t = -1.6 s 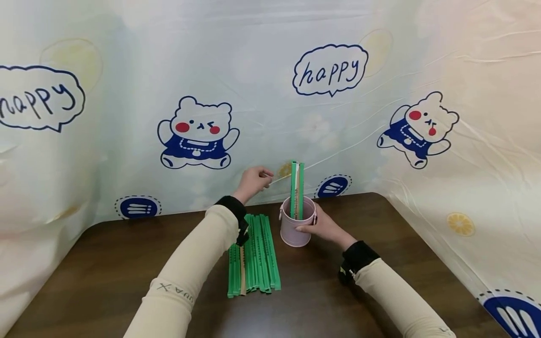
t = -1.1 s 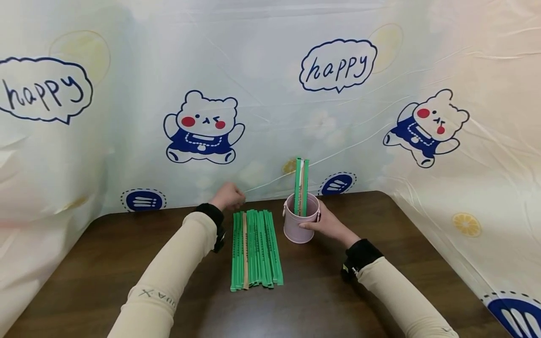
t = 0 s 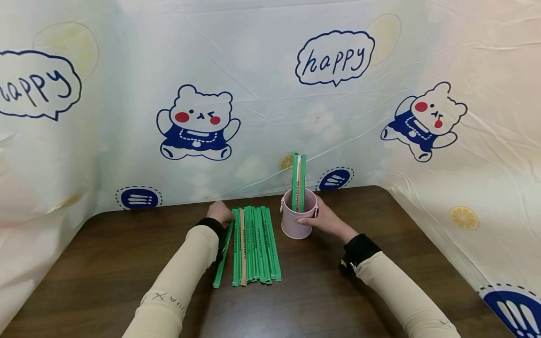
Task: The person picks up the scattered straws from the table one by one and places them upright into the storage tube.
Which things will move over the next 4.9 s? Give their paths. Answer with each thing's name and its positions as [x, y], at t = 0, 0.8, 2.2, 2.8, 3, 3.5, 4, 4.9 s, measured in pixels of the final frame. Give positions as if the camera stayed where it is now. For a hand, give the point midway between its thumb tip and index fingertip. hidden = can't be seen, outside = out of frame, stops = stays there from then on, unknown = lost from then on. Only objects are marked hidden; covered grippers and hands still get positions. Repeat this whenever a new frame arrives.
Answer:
green paper-wrapped straw: [224, 251] [217, 233] [232, 167] [260, 143] [271, 144] [288, 170] [290, 185] [293, 188]
left hand: [222, 219] [213, 202] [222, 137] [247, 116] [257, 118] [279, 140] [282, 164] [256, 175]

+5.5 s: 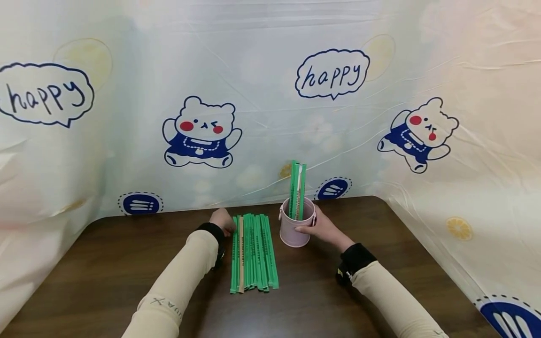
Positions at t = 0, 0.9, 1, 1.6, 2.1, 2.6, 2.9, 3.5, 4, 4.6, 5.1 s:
green paper-wrapped straw: [234, 253] [223, 245] [227, 238] [234, 198] [250, 173] [290, 166] [291, 185] [290, 194] stops
left hand: [225, 230] [217, 214] [217, 209] [226, 172] [243, 146] [278, 141] [284, 161] [282, 176] [283, 180] stops

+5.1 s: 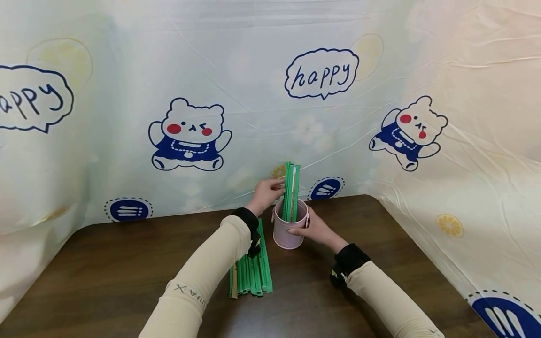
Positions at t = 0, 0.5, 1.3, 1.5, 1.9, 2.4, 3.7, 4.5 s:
green paper-wrapped straw: [231, 258] [231, 258] [231, 258] [231, 258] [231, 258] [231, 256] [215, 259] [227, 227]
left hand: [277, 185] [258, 181] [221, 222] [220, 226] [220, 228] [223, 228] [219, 230] [221, 196]

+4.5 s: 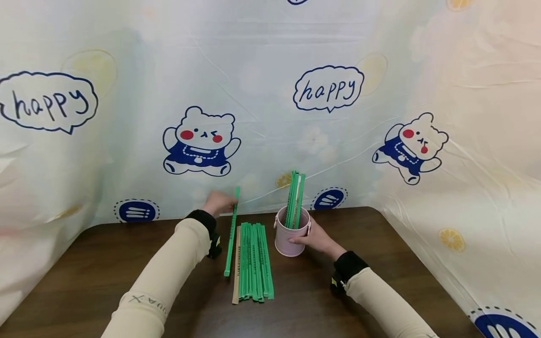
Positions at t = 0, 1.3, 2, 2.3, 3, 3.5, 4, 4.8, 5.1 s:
green paper-wrapped straw: [232, 231] [286, 192] [287, 203] [288, 203] [289, 203] [289, 203] hidden hidden hidden
brown paper-wrapped straw: [237, 264] [237, 264] [237, 264] [237, 264] [237, 264] [237, 264] [236, 261] [229, 258] [226, 253]
left hand: [228, 201] [281, 169] [280, 186] [278, 190] [245, 191] [229, 230] [229, 237] [226, 234] [219, 225]

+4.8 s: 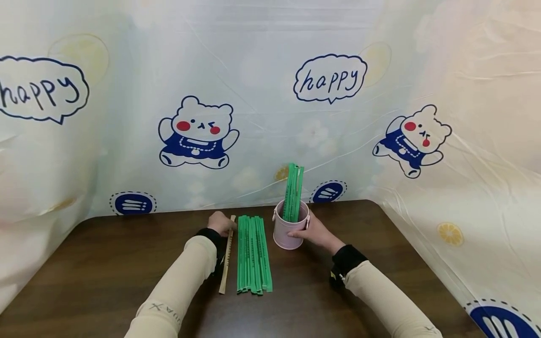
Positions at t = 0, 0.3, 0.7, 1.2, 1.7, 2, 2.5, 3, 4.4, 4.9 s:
brown paper-wrapped straw: [227, 253] [225, 248] [227, 235] [250, 187] [283, 177] [285, 190] [285, 196] stops
left hand: [225, 228] [217, 219] [223, 204] [243, 155] [274, 148] [280, 165] [280, 177] [277, 181] [233, 214] [230, 229]

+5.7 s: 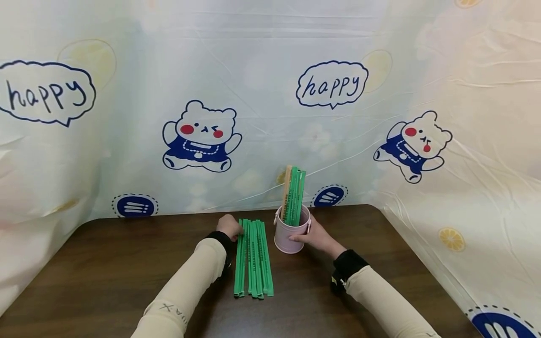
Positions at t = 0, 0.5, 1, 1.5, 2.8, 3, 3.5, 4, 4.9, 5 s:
green paper-wrapped straw: [238, 257] [230, 245] [243, 213] [275, 178] [287, 199] stops
left hand: [232, 233] [228, 218] [243, 184] [270, 152] [281, 186] [280, 191] [280, 197] [250, 200] [234, 231] [234, 232]

